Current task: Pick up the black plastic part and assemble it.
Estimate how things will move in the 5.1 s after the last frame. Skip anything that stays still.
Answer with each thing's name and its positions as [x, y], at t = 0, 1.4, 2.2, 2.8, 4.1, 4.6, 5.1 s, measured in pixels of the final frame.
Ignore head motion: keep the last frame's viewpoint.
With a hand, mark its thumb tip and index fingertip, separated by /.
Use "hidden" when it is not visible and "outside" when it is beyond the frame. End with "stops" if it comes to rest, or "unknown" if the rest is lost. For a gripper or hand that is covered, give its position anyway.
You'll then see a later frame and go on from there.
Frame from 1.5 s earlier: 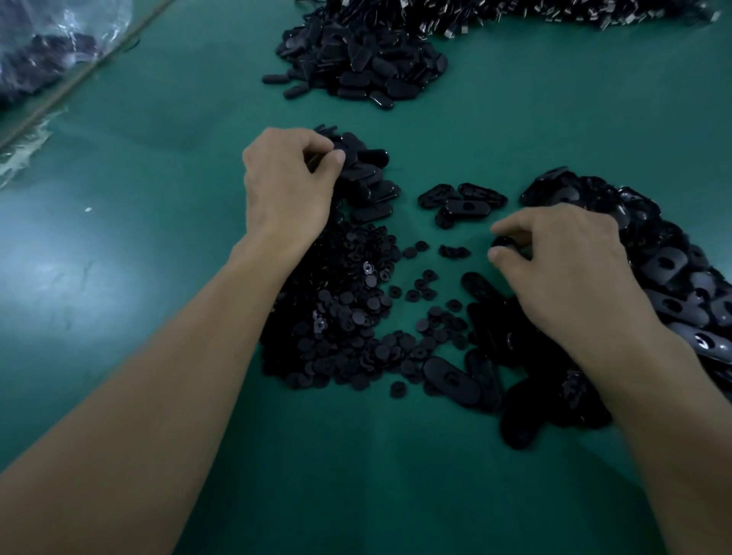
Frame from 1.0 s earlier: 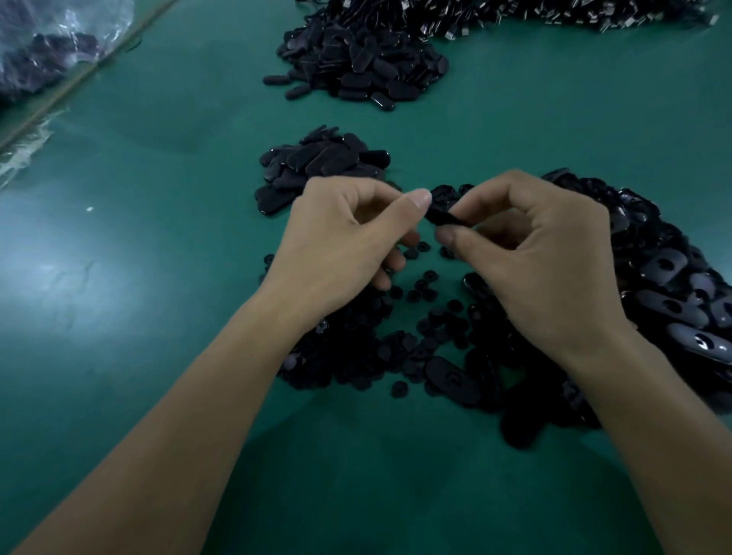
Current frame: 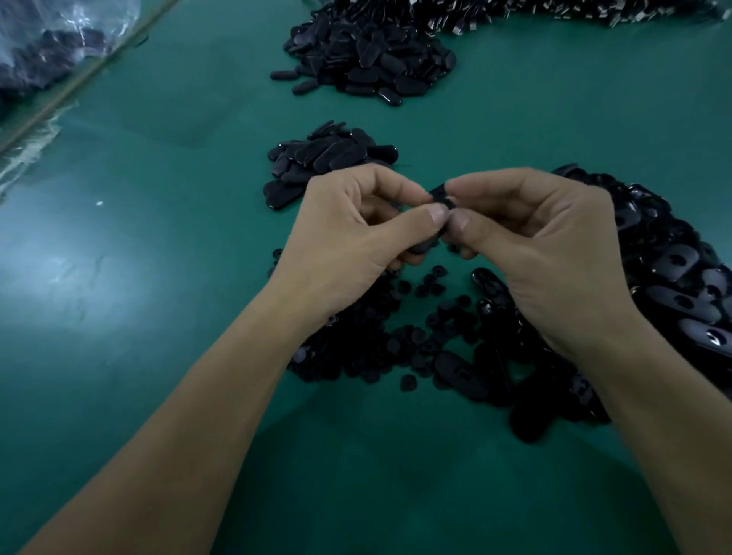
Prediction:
black oval plastic shell: [431, 227] [412, 202] [439, 207] [443, 209] [423, 222] [430, 216] [431, 218]
small round black button: hidden [473, 222] [460, 210] [456, 208] hidden hidden hidden
left hand: [439, 215]/[427, 210] [396, 199]/[400, 186] [421, 206]/[425, 195] [429, 210]/[434, 197] [427, 231]/[435, 214] [431, 225]/[431, 201] [437, 227]/[434, 204]
right hand: [447, 218]/[449, 192] [466, 222]/[453, 197] [454, 206]/[457, 177] [456, 203]/[445, 193] [437, 227]/[420, 216] [442, 224]/[438, 205] [438, 226]/[444, 217]

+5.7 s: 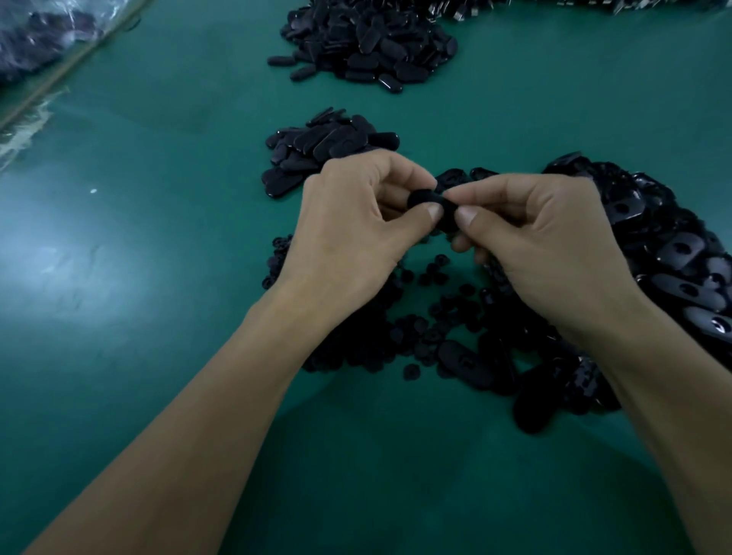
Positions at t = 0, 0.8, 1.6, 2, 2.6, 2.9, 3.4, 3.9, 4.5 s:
black oval plastic shell: [432, 207] [354, 144] hidden hidden hidden hidden hidden hidden hidden
black oval plastic shell: hidden hidden [500, 223] [459, 183] [449, 193] [419, 173] [420, 176] [426, 183] [419, 179]
small round black button: [441, 260] [441, 260] [441, 260] [441, 260] [441, 260] [441, 259] [440, 259] [457, 212] [455, 202]
left hand: [434, 208]/[434, 191] [348, 141]/[343, 130] [414, 160]/[419, 175] [431, 169]/[432, 191] [426, 188]/[429, 179] [401, 173]/[404, 169] [403, 177]/[405, 171] [409, 181]/[413, 176] [401, 176]/[405, 163]
right hand: [456, 207]/[443, 195] [500, 222]/[504, 213] [472, 198]/[482, 192] [455, 205]/[477, 173] [467, 184]/[470, 163] [428, 256]/[431, 240] [434, 256]/[437, 260] [446, 217]/[446, 192] [453, 203]/[443, 185]

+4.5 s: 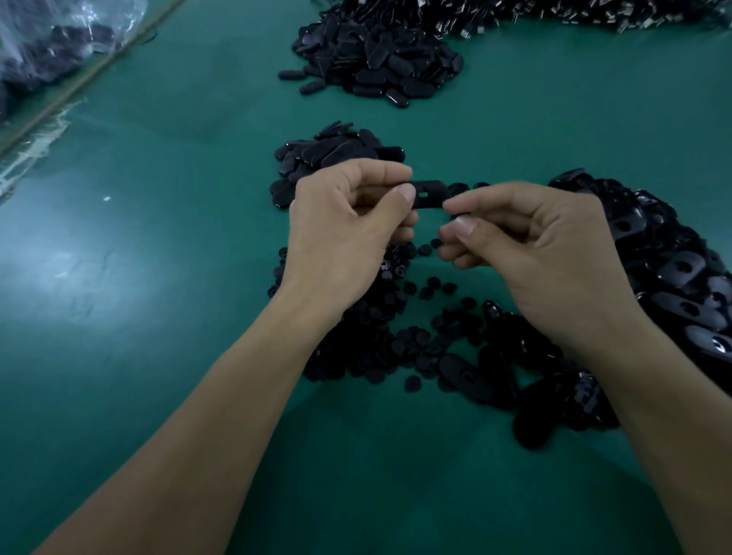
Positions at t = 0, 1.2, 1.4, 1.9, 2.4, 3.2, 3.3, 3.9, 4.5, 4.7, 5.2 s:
black oval plastic shell: [422, 195] [458, 209] [460, 213] [443, 221] [443, 212] [449, 224] [447, 221] [373, 165] [354, 156] hidden hidden
black oval plastic shell: [483, 207] [483, 207] [483, 207] [483, 207] [483, 207] [483, 207] [483, 207] [483, 207] [485, 211] [498, 223] [497, 237]
left hand: [405, 192]/[409, 179] [447, 218]/[455, 199] [451, 228]/[458, 208] [436, 227]/[445, 206] [439, 214]/[443, 194] [448, 231]/[446, 213] [447, 229]/[445, 210] [357, 166]/[366, 145] [360, 149]/[348, 139] [375, 161]/[379, 160] [397, 196]/[405, 208]
right hand: [455, 219]/[445, 202] [461, 209]/[462, 198] [458, 214]/[469, 206] [453, 233]/[462, 232] [451, 219]/[448, 204] [453, 226]/[462, 231] [453, 224]/[461, 227] [474, 251]/[477, 230] [464, 234]/[469, 196] [492, 227]/[482, 221] [491, 240]/[497, 228]

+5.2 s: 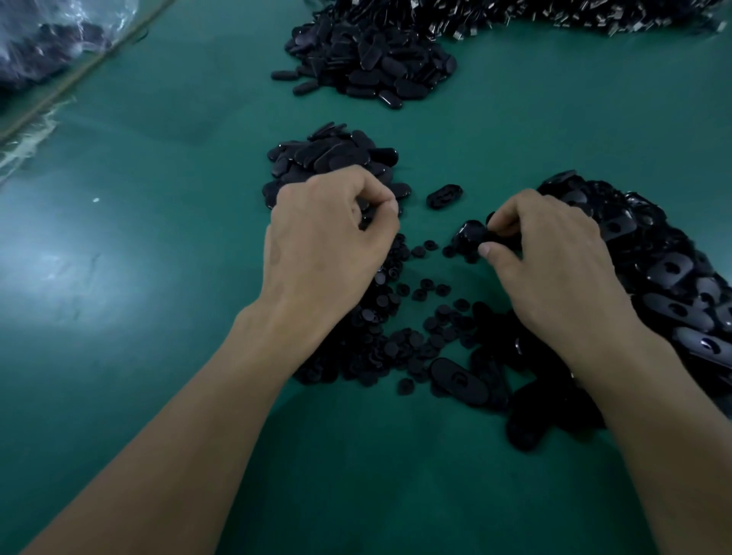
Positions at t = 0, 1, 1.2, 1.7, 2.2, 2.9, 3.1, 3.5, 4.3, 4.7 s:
black oval plastic shell: [489, 238] [442, 206] [448, 208] [443, 208] [446, 207] [398, 203] [409, 204] [415, 191] [443, 207] [446, 208]
small round black button: [471, 257] [471, 257] [471, 257] [471, 257] [471, 257] [472, 247] [478, 224] [467, 221] [463, 205] [458, 208]
left hand: [390, 197]/[398, 209] [427, 195]/[430, 207] [423, 209]/[427, 197] [425, 201]/[430, 200] [442, 208]/[448, 193] [403, 173]/[405, 176] [404, 180]/[402, 183] [398, 186]/[398, 180] [427, 211]/[434, 194] [436, 213]/[444, 197]
right hand: [485, 241]/[490, 230] [450, 215]/[448, 196] [449, 219]/[452, 187] [452, 204]/[463, 183] [477, 187]/[486, 167] [474, 230]/[474, 252] [484, 217]/[478, 226] [470, 218]/[453, 214] [461, 199]/[459, 184] [457, 202]/[451, 193]

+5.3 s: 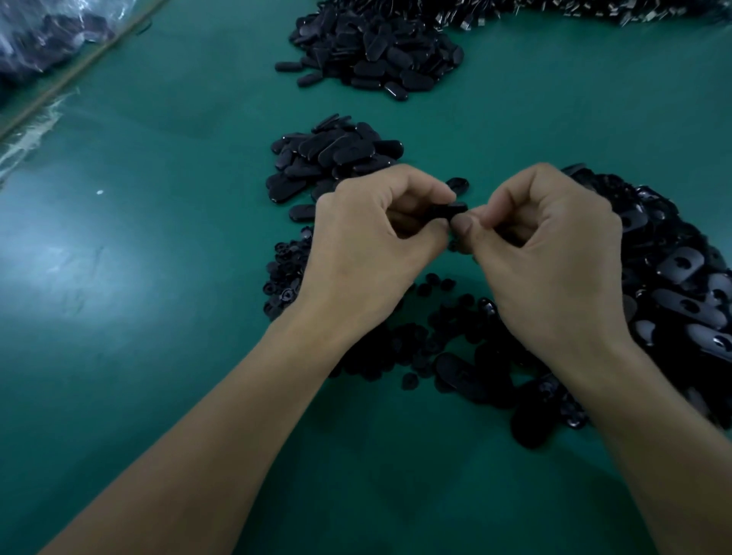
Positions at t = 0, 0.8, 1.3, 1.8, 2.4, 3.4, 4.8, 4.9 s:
black oval plastic shell: [446, 212] [443, 209] [448, 211] [445, 213] [368, 163] hidden hidden hidden
black oval plastic shell: hidden hidden hidden hidden [514, 233] [466, 203] [416, 191] [420, 191]
left hand: [442, 226]/[453, 203] [444, 222]/[442, 196] [448, 226]/[448, 196] [443, 224]/[441, 204] [361, 165]/[370, 138] [449, 208]/[461, 199] [397, 191]/[400, 178] [401, 190]/[404, 178]
right hand: [455, 214]/[485, 223] [452, 218]/[453, 207] [453, 221]/[461, 217] [451, 219]/[460, 220] [500, 235]/[492, 212] [481, 195]/[474, 169] [455, 244]/[448, 245] [465, 235]/[455, 240]

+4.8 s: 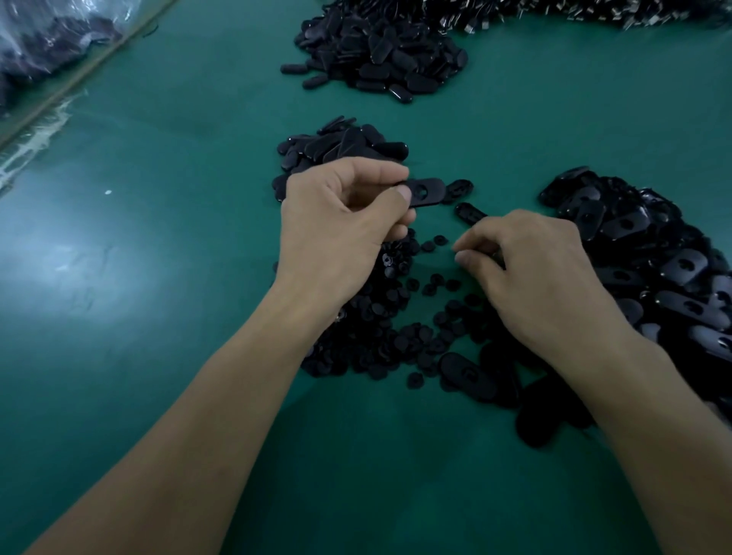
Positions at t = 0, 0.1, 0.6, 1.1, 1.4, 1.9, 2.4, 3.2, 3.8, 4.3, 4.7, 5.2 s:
black oval plastic shell: [421, 192] [425, 192] [445, 206] [451, 213] [454, 220] [434, 231] [438, 217] [442, 228] [443, 231] [413, 196] [367, 161] [359, 163]
black oval plastic shell: [471, 214] [471, 214] [471, 214] [471, 214] [471, 214] [471, 214] [471, 214] [471, 214] [471, 214] [471, 214] [471, 214] [477, 230]
small round black button: [457, 252] [463, 244] [460, 208] hidden hidden hidden hidden hidden hidden hidden hidden hidden
left hand: [402, 192]/[406, 180] [406, 192]/[409, 179] [433, 215]/[439, 192] [438, 223]/[455, 205] [441, 228]/[458, 210] [433, 236]/[446, 215] [447, 228]/[448, 201] [440, 232]/[439, 207] [441, 232]/[447, 215] [406, 196]/[404, 170] [350, 157]/[358, 136] [357, 165]/[356, 156]
right hand: [459, 246]/[452, 246] [469, 237]/[459, 242] [461, 206]/[458, 193] [453, 218]/[469, 203] [457, 224]/[495, 220] [458, 240]/[468, 242] [453, 225]/[444, 204] [446, 233]/[450, 224] [451, 236]/[448, 224] [508, 210]/[490, 185] [482, 240]/[478, 217] [488, 225]/[493, 239]

